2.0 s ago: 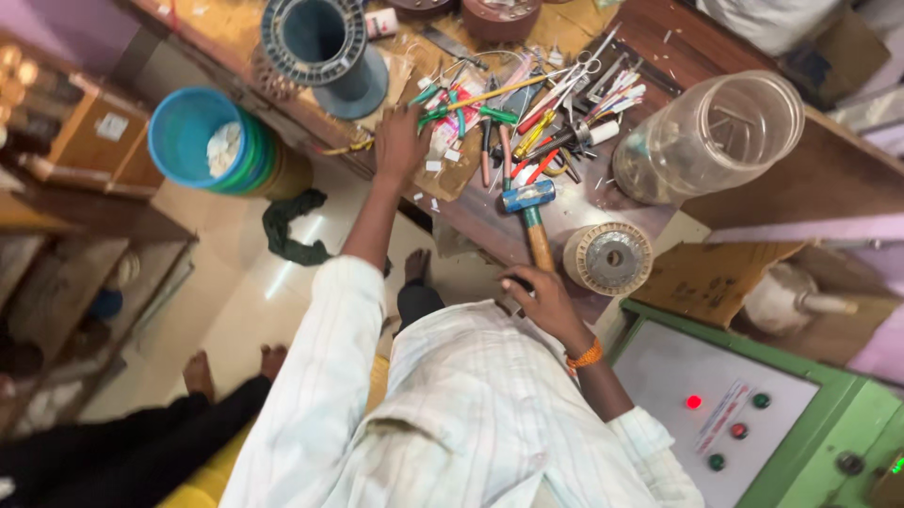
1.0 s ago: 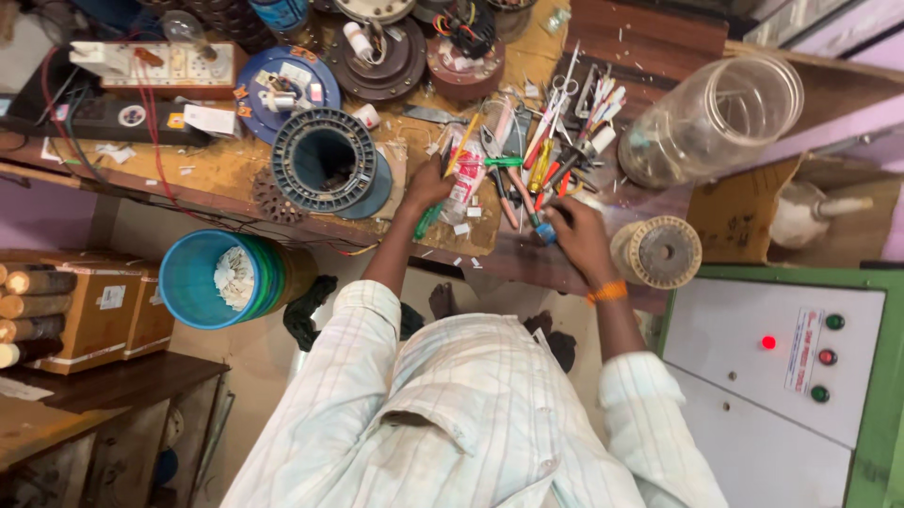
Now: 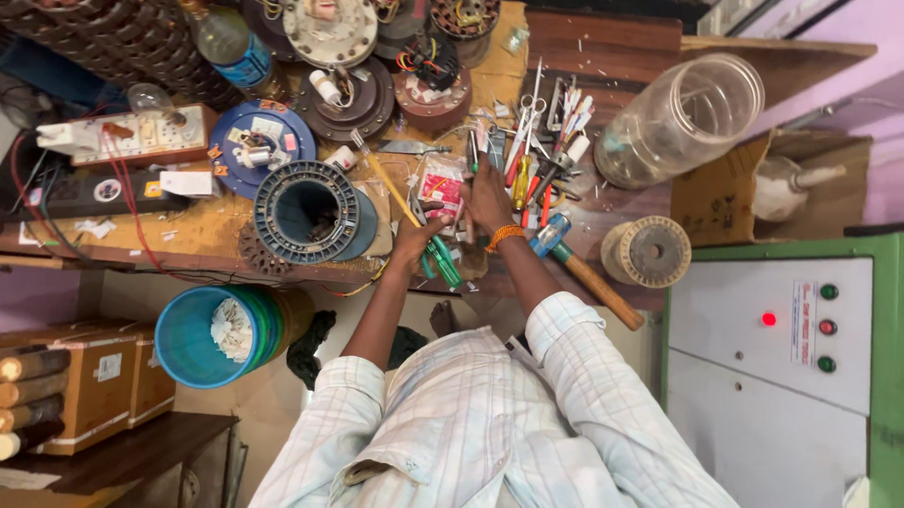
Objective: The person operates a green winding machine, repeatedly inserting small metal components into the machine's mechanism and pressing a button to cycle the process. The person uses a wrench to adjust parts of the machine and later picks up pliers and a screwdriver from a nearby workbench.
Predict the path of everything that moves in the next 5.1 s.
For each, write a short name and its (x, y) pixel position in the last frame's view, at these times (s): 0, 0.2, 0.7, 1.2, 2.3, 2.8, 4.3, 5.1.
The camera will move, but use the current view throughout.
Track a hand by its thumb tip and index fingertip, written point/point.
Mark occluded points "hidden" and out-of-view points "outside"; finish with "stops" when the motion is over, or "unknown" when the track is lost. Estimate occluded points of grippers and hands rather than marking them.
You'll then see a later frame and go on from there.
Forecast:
teal-handled pliers: (429, 257) (421, 267) (442, 245) (459, 232) (467, 236) (471, 280) (461, 339) (471, 358)
pink-handled cutters: (473, 169) (461, 207) (475, 221) (477, 216) (459, 209) (470, 252) (457, 303) (457, 325)
long thin yellow tool: (388, 181) (435, 175) (456, 159) (478, 161) (473, 162) (468, 179) (461, 220) (433, 241)
small green screwdriver: hidden hidden hidden (447, 200) (451, 188) (456, 221) (444, 263) (428, 291)
translucent green screwdriver: (444, 254) (432, 258) hidden hidden hidden hidden (490, 352) (504, 360)
bunch of scissors and yellow screwdriver: (527, 141) (527, 141) (527, 141) (527, 141) (523, 144) (537, 142) (568, 160) (542, 153)
left hand: (466, 204)/(460, 186) (463, 221)/(439, 174) (459, 184)/(451, 146) (475, 176)/(447, 154) (486, 191)/(434, 131) (484, 227)/(472, 185) (448, 279)/(479, 280) (443, 313)/(468, 304)
right hand: (446, 170)/(478, 124) (443, 164)/(462, 143) (493, 193)/(482, 173) (539, 162)/(555, 156) (496, 147)/(549, 82) (515, 130)/(574, 49) (618, 93)/(594, 95) (525, 100)/(528, 107)

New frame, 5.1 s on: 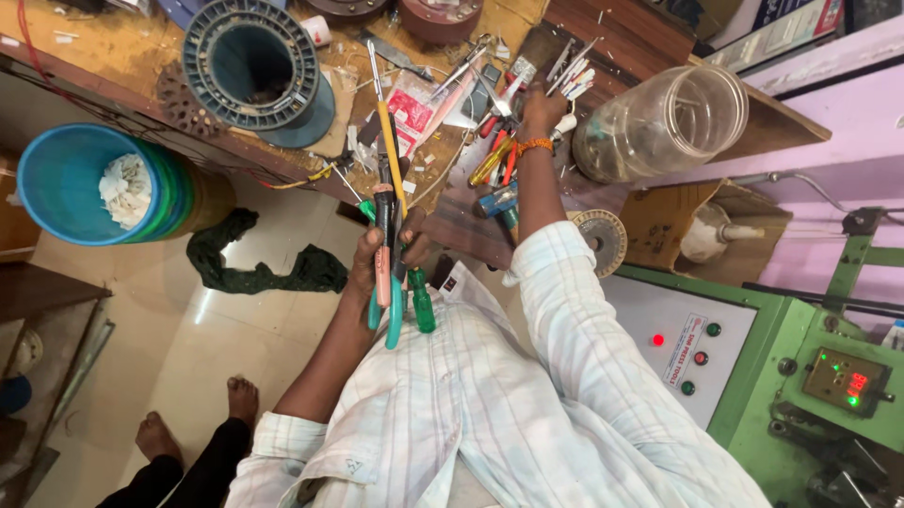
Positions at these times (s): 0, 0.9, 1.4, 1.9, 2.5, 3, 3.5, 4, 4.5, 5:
teal-handled pliers: (388, 289) (369, 275) (334, 294) (215, 319) (117, 374) (3, 459) hidden hidden hidden hidden
pink-handled cutters: (384, 254) (379, 248) (341, 260) (191, 298) (75, 356) outside hidden hidden hidden hidden
long thin yellow tool: (388, 141) (408, 127) (338, 133) (65, 232) hidden hidden hidden hidden hidden hidden
small green screwdriver: (364, 206) (359, 192) (306, 204) (114, 291) (34, 346) hidden hidden hidden hidden hidden
translucent green screwdriver: (421, 299) (388, 293) hidden hidden hidden (58, 313) (89, 365) outside outside (51, 391)
bunch of scissors and yellow screwdriver: (528, 113) (553, 105) (398, 233) (298, 285) (7, 339) (43, 277) (76, 329) (34, 383) outside hidden
left hand: (374, 233)/(403, 234) (386, 235)/(407, 183) (349, 223)/(348, 185) (163, 269)/(153, 264) (73, 340)/(27, 341) outside outside outside outside (21, 357)/(37, 344)
right hand: (532, 47)/(531, 58) (593, 40)/(583, 44) (417, 139)/(396, 150) (245, 242)/(258, 257) outside outside (31, 300)/(60, 308) outside/(20, 391) outside (217, 307)/(220, 303)

